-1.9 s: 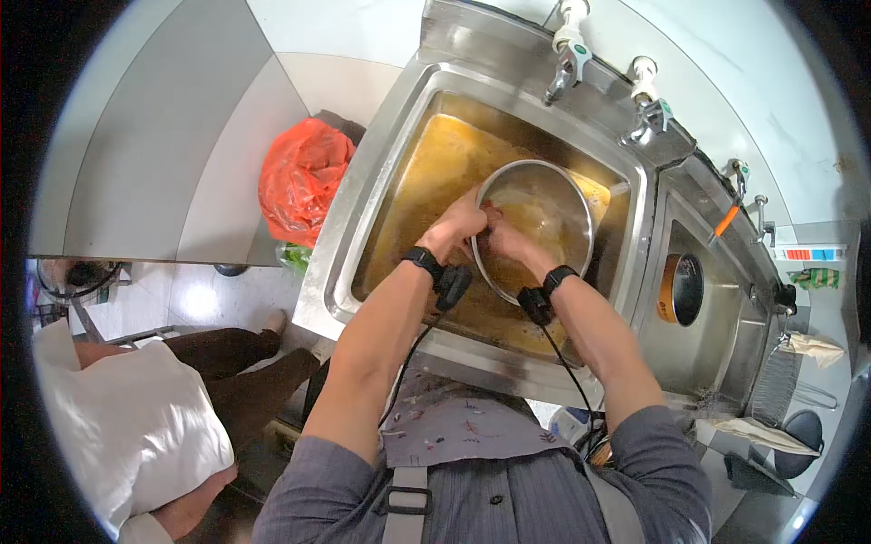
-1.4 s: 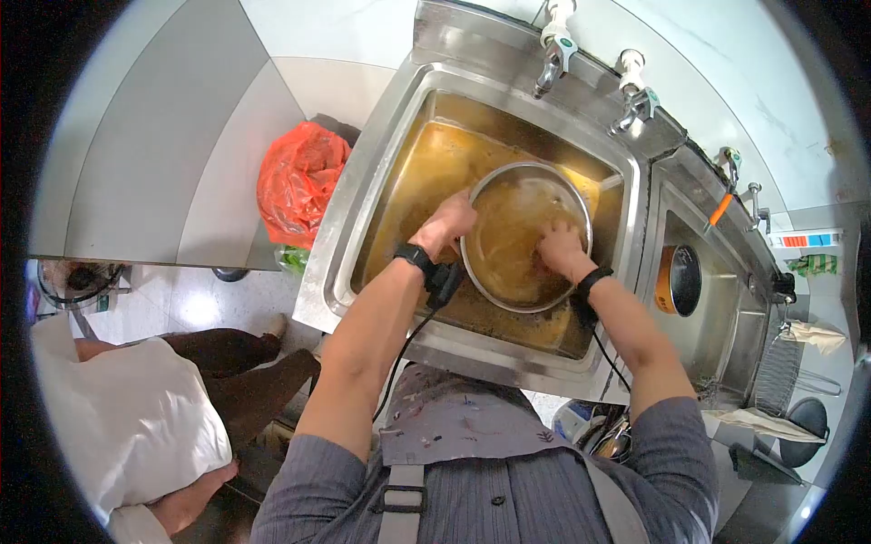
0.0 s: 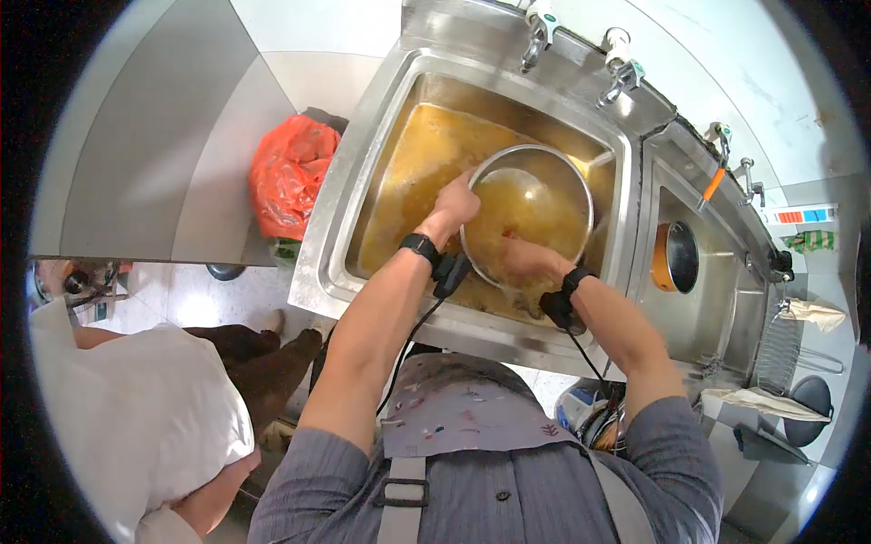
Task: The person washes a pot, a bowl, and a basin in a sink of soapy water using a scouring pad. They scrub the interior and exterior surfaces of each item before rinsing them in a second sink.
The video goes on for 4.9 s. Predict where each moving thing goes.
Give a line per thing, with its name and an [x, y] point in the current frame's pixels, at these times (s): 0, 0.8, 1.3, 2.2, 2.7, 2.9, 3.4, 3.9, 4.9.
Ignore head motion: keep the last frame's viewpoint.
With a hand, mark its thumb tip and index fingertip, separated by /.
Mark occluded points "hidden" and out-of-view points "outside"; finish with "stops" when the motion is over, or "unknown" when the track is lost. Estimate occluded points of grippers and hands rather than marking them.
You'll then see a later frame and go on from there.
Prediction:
stainless steel basin: [527, 218] [522, 229] [513, 240] [495, 240] [520, 227] [520, 217] [521, 188] [502, 197] [526, 194]
red and beige striped cloth: [509, 238] [486, 172] [537, 181] [525, 213] [487, 189] [474, 195] [541, 247] [560, 199] [566, 217]
left hand: [470, 196]/[477, 171] [467, 196]/[469, 182] [456, 213]/[458, 204] [443, 186]/[441, 187] [460, 190]/[456, 185] [478, 164]/[461, 183] [459, 173]/[455, 160] [457, 158]/[452, 132] [540, 193]/[516, 195]
right hand: [507, 263]/[492, 256] [506, 164]/[494, 149] [555, 200]/[552, 193] [546, 235]/[547, 222] [485, 195]/[488, 188] [468, 199]/[464, 201] [554, 258]/[549, 248] [555, 200]/[552, 197] [576, 214]/[567, 197]

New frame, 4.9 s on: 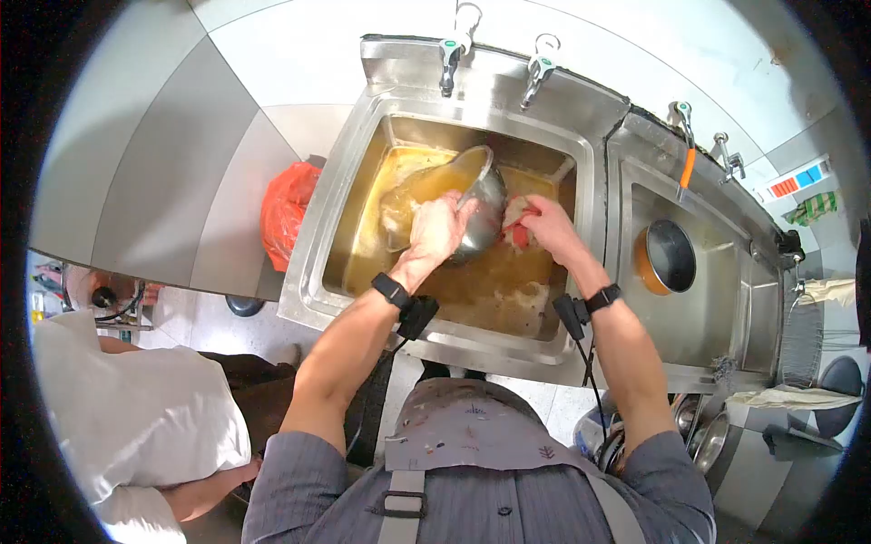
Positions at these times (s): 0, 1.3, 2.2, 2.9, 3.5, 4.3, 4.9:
stainless steel basin: [465, 204] [462, 224] [465, 245] [484, 249] [474, 229] [474, 234] [460, 222]
red and beige striped cloth: [517, 223] [506, 176] [492, 185] [463, 185] [508, 171] [454, 187] [524, 228]
left hand: [476, 200]/[459, 207] [422, 183]/[426, 204] [419, 166]/[413, 199] [441, 158]/[438, 193] [436, 176]/[442, 203] [431, 182]/[442, 200] [403, 188]/[420, 207]
right hand: [524, 218]/[517, 204] [507, 173]/[500, 173] [492, 182]/[487, 181] [466, 182]/[469, 178] [511, 169]/[507, 169] [468, 210]/[470, 181] [517, 224]/[516, 225]

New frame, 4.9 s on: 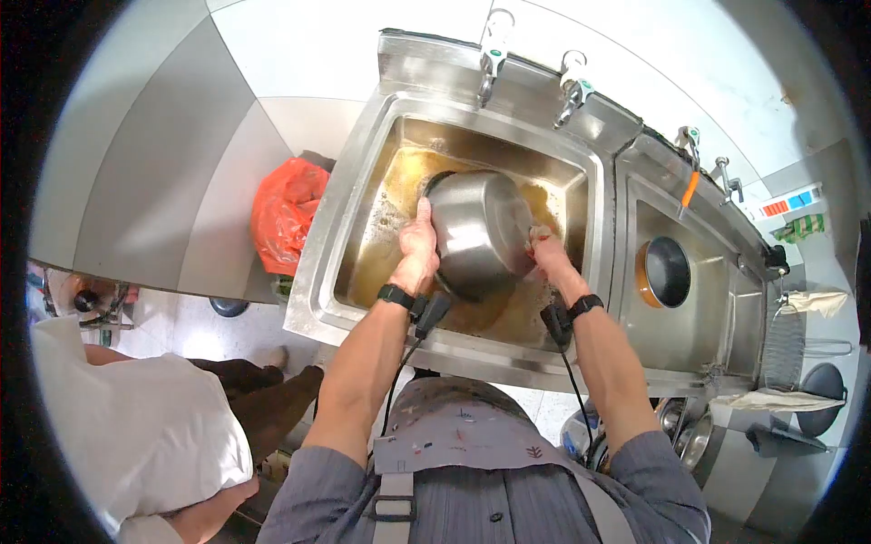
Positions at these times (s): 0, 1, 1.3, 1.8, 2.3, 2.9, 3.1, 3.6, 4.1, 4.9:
stainless steel basin: [478, 234] [487, 227] [483, 228] [468, 238] [481, 233] [466, 238] [474, 237] [484, 241] [475, 231] [477, 202]
red and beige striped cloth: [536, 241] [522, 170] [539, 209] [506, 184] [543, 248] [512, 220] [490, 221] [508, 180] [540, 245] [508, 289]
left hand: [421, 196]/[435, 216] [460, 204]/[444, 235] [445, 209]/[435, 216] [483, 165]/[460, 191] [444, 173]/[438, 191] [420, 190]/[419, 211] [430, 188]/[427, 213] [446, 194]/[444, 214] [415, 188]/[422, 206] [430, 184]/[446, 190]
right hand: [530, 237]/[527, 237] [520, 182]/[518, 178] [535, 194]/[527, 195] [512, 199]/[504, 191] [544, 221]/[519, 228] [502, 244]/[505, 238] [479, 254]/[484, 237] [513, 183]/[504, 193] [536, 227]/[528, 234] [502, 289]/[524, 258]

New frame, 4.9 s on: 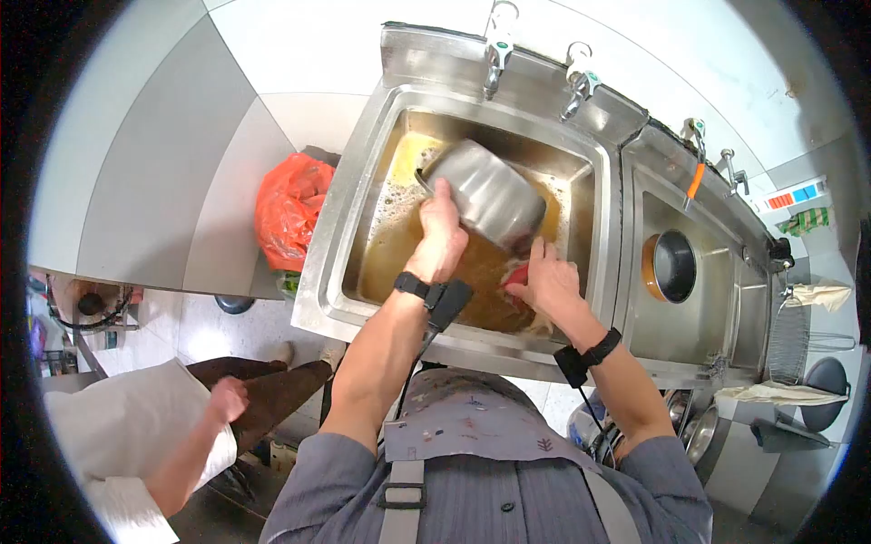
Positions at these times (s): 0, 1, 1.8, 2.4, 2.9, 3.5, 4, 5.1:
stainless steel basin: [485, 194] [480, 246] [484, 226] [616, 378] [694, 444] [753, 365] [767, 322] [755, 317]
red and beige striped cloth: [517, 282] hidden [553, 257] stops
orange pot with black interior: [670, 265] [670, 265] [670, 265] [670, 265] [670, 265] [669, 266] [668, 266] [633, 266]
left hand: [437, 177]/[453, 183] [447, 220]/[435, 220] [462, 224]/[451, 230] [491, 228]/[492, 218] [528, 271]/[526, 260] [603, 260]/[595, 239] [682, 319]/[679, 302] [669, 319]/[669, 316]
right hand: [511, 282]/[533, 250] [548, 250]/[553, 257] [580, 232]/[593, 197] [632, 284]/[652, 249] [660, 338]/[688, 319] [703, 334]/[708, 318] [739, 339]/[741, 342] [722, 305]/[728, 304]

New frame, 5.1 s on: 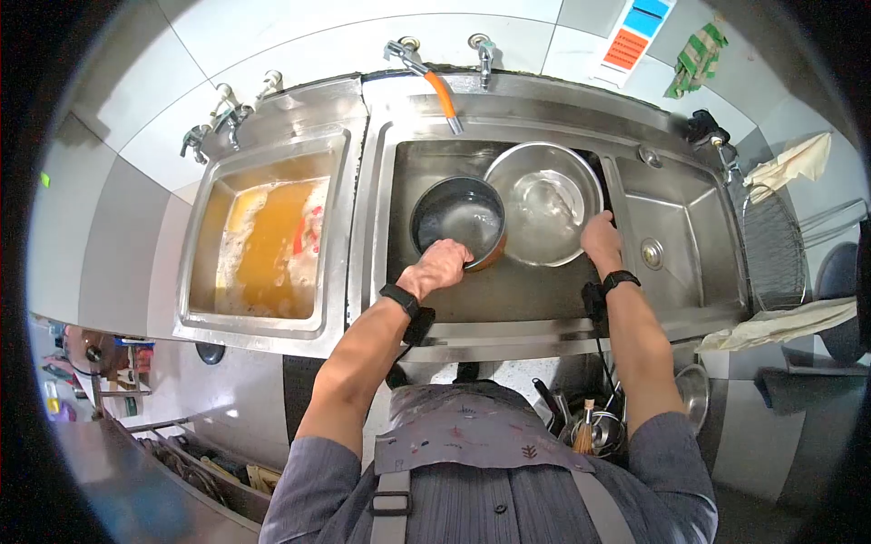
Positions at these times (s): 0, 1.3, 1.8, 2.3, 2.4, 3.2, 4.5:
stainless steel basin: [543, 204] [529, 233] stops
orange pot with black interior: [459, 224] [450, 259] [461, 231] [465, 192] [467, 193] [450, 202] [284, 243]
steel wool scourer: [621, 311] [621, 311] [621, 311] [621, 311] [621, 311] [580, 280] [282, 235]
left hand: [460, 266]/[467, 263] [489, 282]/[470, 277] [408, 235]/[393, 224] [417, 223]/[417, 215] [414, 222]/[417, 215] [401, 247]/[405, 227] [231, 267]/[220, 246]
right hand: [592, 225]/[607, 221] [484, 255]/[487, 265] [495, 218]/[495, 197] [495, 199]/[491, 162] [499, 203]/[508, 177] [562, 294]/[577, 272] [262, 263]/[260, 260]

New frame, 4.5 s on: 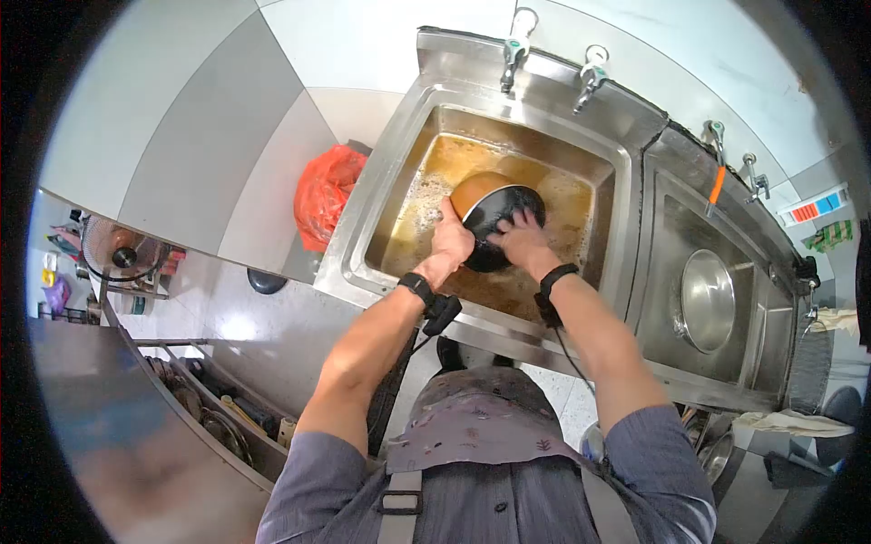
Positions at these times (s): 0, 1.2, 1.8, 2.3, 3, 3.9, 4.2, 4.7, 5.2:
orange pot with black interior: [497, 220] [510, 206] [518, 201] [509, 188] [514, 204] [508, 194] [497, 197] [522, 219] [516, 223]
steel wool scourer: [514, 216] hidden hidden [534, 171] [537, 186] [510, 208] [485, 218] [521, 214] [535, 204]
left hand: [461, 233]/[443, 197] [474, 223]/[466, 179] [479, 209]/[470, 171] [471, 200]/[459, 159] [477, 210]/[467, 173] [469, 187]/[464, 164] [457, 206]/[450, 194] [483, 215]/[473, 184] [473, 212]/[472, 180]
right hand: [506, 246]/[493, 237] [490, 243]/[485, 233] [494, 250]/[484, 233] [516, 204]/[509, 187] [519, 218]/[518, 206] [501, 239]/[499, 229] [481, 243]/[483, 226] [503, 242]/[507, 230] [517, 243]/[520, 239]

